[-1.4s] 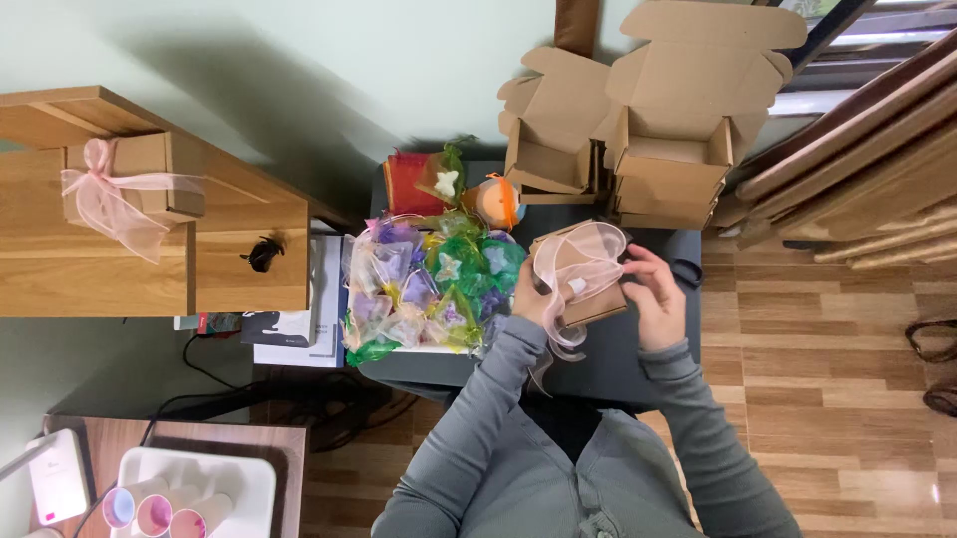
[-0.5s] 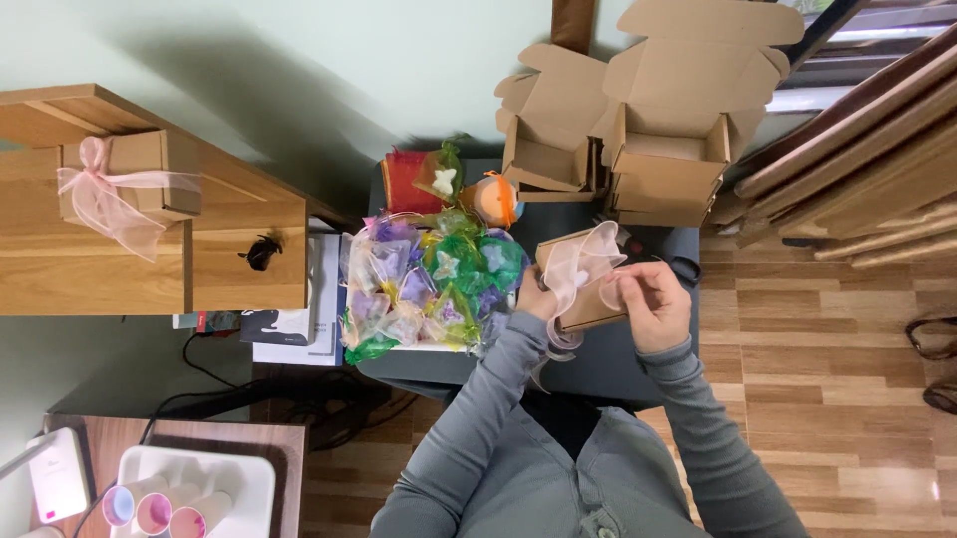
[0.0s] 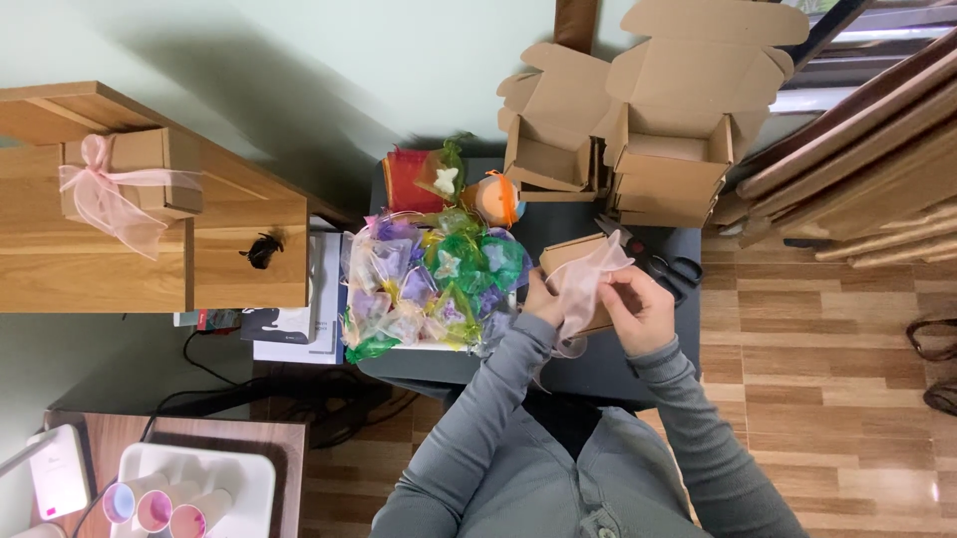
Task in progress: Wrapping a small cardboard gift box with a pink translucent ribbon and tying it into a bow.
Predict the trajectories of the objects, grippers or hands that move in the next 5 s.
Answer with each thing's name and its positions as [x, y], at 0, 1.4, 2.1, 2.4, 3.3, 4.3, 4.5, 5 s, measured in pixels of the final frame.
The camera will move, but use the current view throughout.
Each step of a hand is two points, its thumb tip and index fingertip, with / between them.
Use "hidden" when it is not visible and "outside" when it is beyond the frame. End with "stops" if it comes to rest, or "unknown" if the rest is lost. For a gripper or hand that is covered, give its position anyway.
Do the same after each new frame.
long pink translucent ribbon: [583, 281] [585, 279] [608, 293] [618, 297] [612, 304] [605, 296] [615, 293] [575, 250]
left hand: [584, 290]/[545, 266] [557, 278]/[553, 263] [573, 290]/[560, 266] [580, 296]/[540, 264] [585, 290]/[563, 265] [573, 296]/[575, 278] [572, 270]/[575, 260] [570, 241]/[590, 258]
right hand: [601, 289]/[604, 282] [714, 256]/[718, 253] [740, 246]/[740, 243] [679, 264]/[681, 260] [677, 270]/[676, 270] [750, 241]/[741, 245] [761, 239]/[756, 242] [678, 245]/[685, 239]

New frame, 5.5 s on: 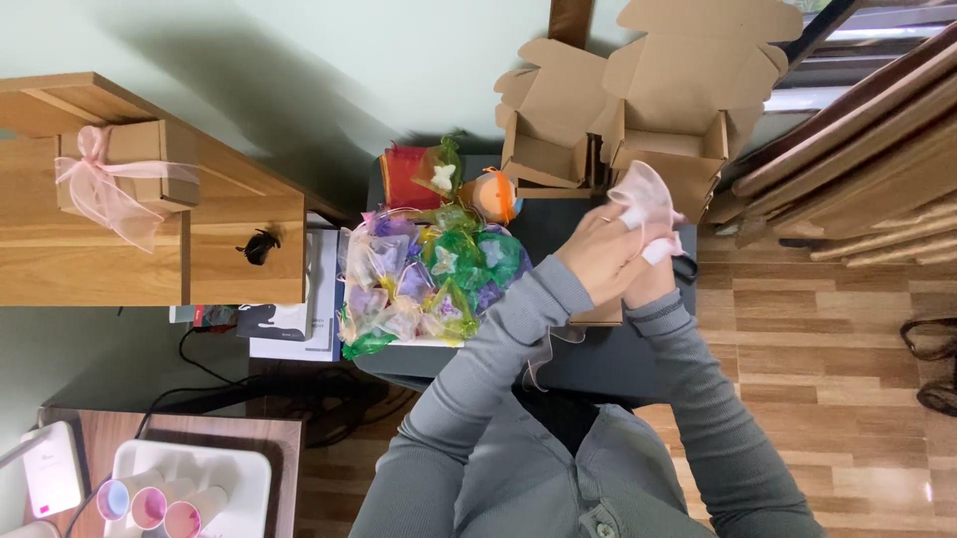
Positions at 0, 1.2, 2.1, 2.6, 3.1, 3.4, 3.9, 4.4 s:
long pink translucent ribbon: [643, 209] [634, 244] [621, 267] [613, 272] [605, 258] [608, 259] [584, 285] [584, 289]
left hand: [657, 253]/[673, 241] [583, 248]/[577, 238] [592, 323]/[598, 312] [579, 298]/[565, 284] [585, 281]/[589, 263] [574, 274]/[582, 257] [507, 269]/[500, 255] [501, 275]/[491, 262]
right hand: [610, 233]/[617, 203] [648, 241]/[616, 246] [636, 250]/[621, 256] [621, 255]/[607, 264] [613, 266]/[598, 261] [624, 267]/[608, 262] [670, 263]/[645, 270] [699, 267]/[690, 274]

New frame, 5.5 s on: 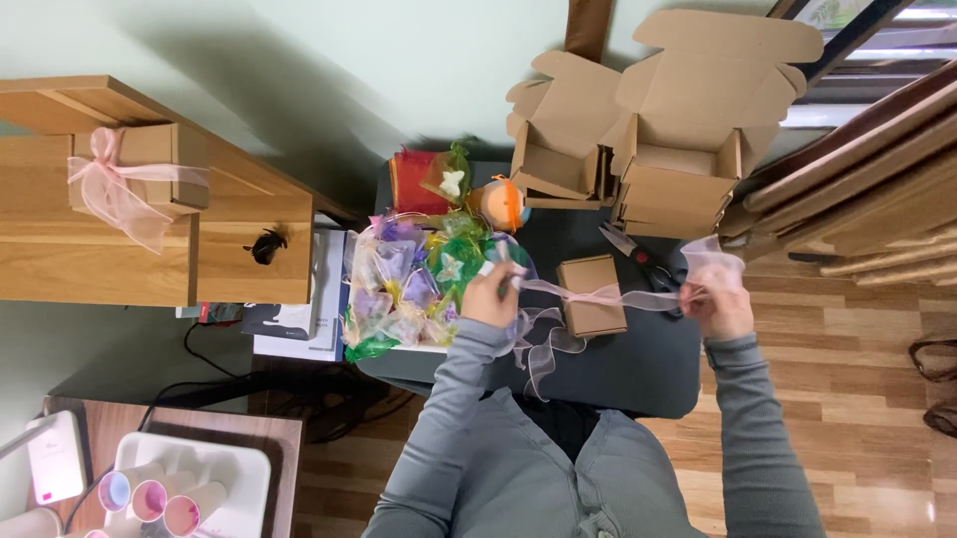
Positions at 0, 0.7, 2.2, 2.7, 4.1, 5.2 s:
long pink translucent ribbon: [595, 297] [600, 299] [601, 300] [600, 303] [594, 304] [614, 302]
left hand: [513, 283]/[515, 268] [554, 299]/[561, 285] [566, 283]/[565, 272] [568, 284]/[569, 275] [559, 266]/[553, 259] [598, 266]/[591, 259]
right hand: [708, 274]/[696, 281] [646, 292]/[688, 278] [685, 307]/[710, 292] [614, 317]/[624, 301] [636, 353]/[638, 353] [660, 322]/[646, 312]

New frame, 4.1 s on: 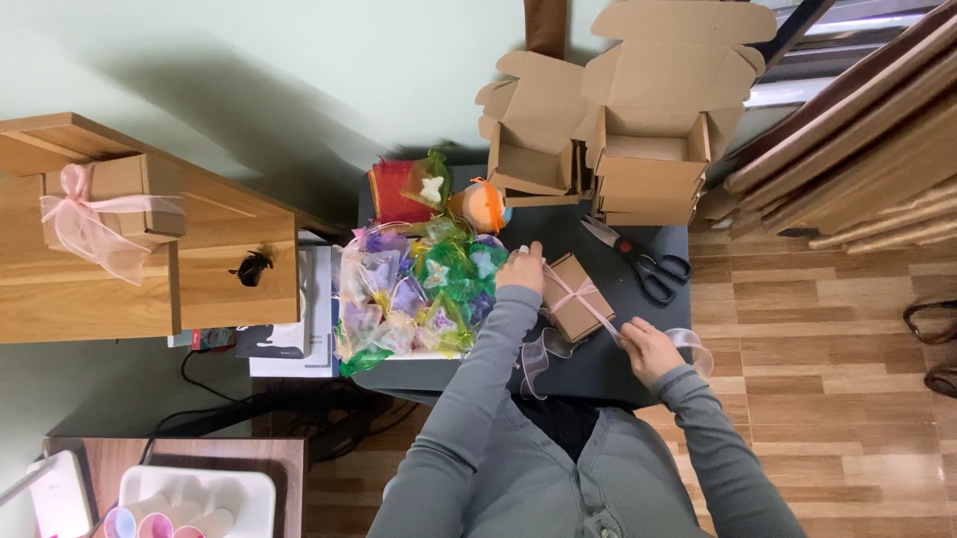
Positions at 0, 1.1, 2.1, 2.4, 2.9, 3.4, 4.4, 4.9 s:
small closed cardboard gift box: [574, 297] [585, 289] [596, 283] [593, 289] [583, 306] stops
long pink translucent ribbon: [579, 294] [597, 291] [597, 280] [594, 287] [588, 313] [590, 304] stops
left hand: [541, 259]/[535, 253] [578, 256]/[571, 250] [554, 247]/[546, 244] [549, 259]/[548, 256] [544, 273]/[544, 271] [546, 295]/[539, 289] [530, 299]/[537, 281] [559, 290]/[555, 269]
right hand: [623, 339]/[625, 339] [644, 306]/[630, 297] [618, 327]/[623, 331] [628, 324]/[623, 312] [623, 322]/[626, 316] [638, 298]/[627, 289] [649, 318]/[646, 297] [620, 313]/[608, 277]

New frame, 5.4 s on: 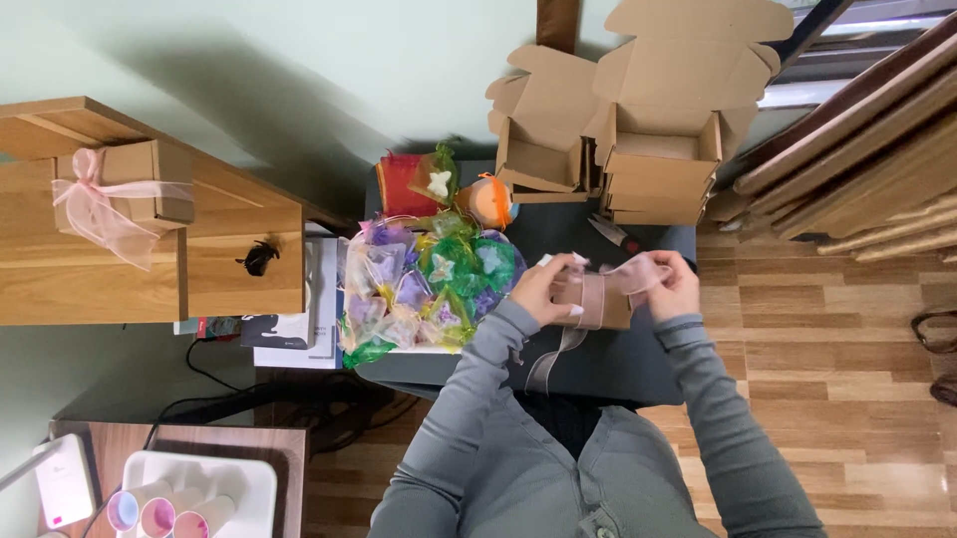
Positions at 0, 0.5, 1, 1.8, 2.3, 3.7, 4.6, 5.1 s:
small closed cardboard gift box: [595, 302] [590, 297] [585, 305] [581, 291] [566, 292] [583, 312] [578, 305] [574, 304]
long pink translucent ribbon: [610, 287] [606, 303] [591, 303] [592, 272] [580, 276] [604, 308] [626, 288] [597, 292]
left hand: [580, 312]/[583, 261] [564, 298]/[553, 282] [566, 304]/[537, 297] [565, 306]/[532, 263] [554, 294]/[526, 277] [565, 340]/[564, 288] [556, 327]/[570, 298] [550, 287]/[541, 267]
right hand: [642, 265]/[645, 257] [662, 290]/[639, 292] [612, 286]/[624, 276] [602, 321]/[602, 294] [579, 334]/[572, 313] [648, 265]/[640, 276] [647, 279]/[649, 273] [588, 290]/[592, 261]

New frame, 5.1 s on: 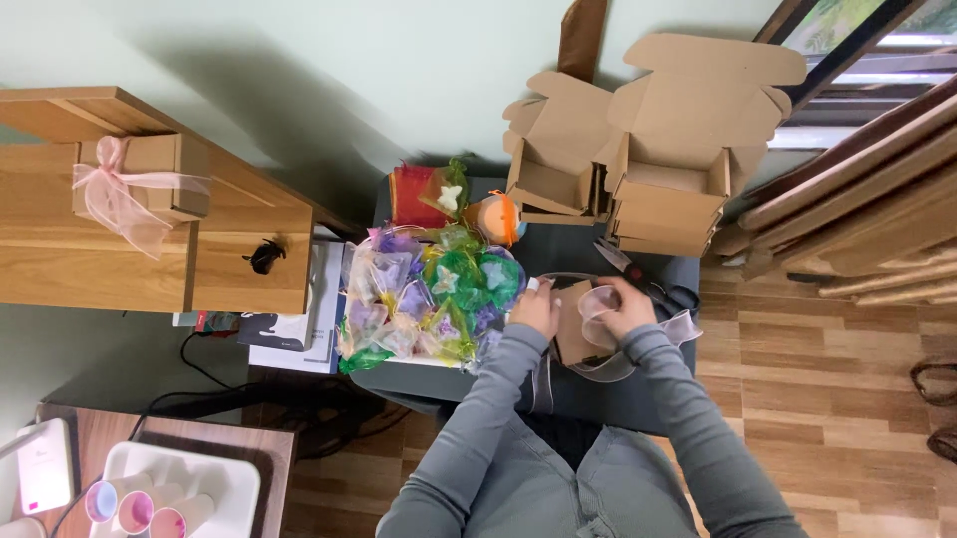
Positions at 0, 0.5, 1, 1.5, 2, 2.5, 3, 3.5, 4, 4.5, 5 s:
small closed cardboard gift box: [580, 321] [581, 335] [601, 323] [597, 331] [586, 324] [599, 330] [595, 318] [593, 320] [629, 298] [612, 309] [591, 312]
long pink translucent ribbon: [604, 311] [605, 315] [642, 317] [629, 318] [612, 313] [648, 316] [592, 327] [578, 317] [647, 295] [625, 304] [588, 316]
short pink translucent ribbon piece: [541, 380] [541, 380] [541, 380] [541, 380] [541, 380] [541, 380] [541, 380] [541, 380] [535, 336] [545, 333] [542, 346]
left hand: [558, 302]/[550, 282] [576, 320]/[551, 280] [550, 308]/[535, 273] [538, 333]/[556, 330] [541, 325]/[544, 309] [524, 338]/[527, 317] [582, 318]/[572, 278] [570, 320]/[570, 291] [595, 359]/[581, 338] [527, 314]/[526, 314] [541, 351]/[538, 345]
right hand: [596, 308]/[601, 280] [596, 315]/[596, 291] [642, 303]/[633, 280] [634, 307]/[629, 296] [606, 302]/[614, 295] [664, 310]/[654, 295] [593, 325]/[628, 293] [588, 320]/[623, 273] [640, 284]/[649, 264] [607, 305]/[631, 275] [584, 323]/[620, 284]

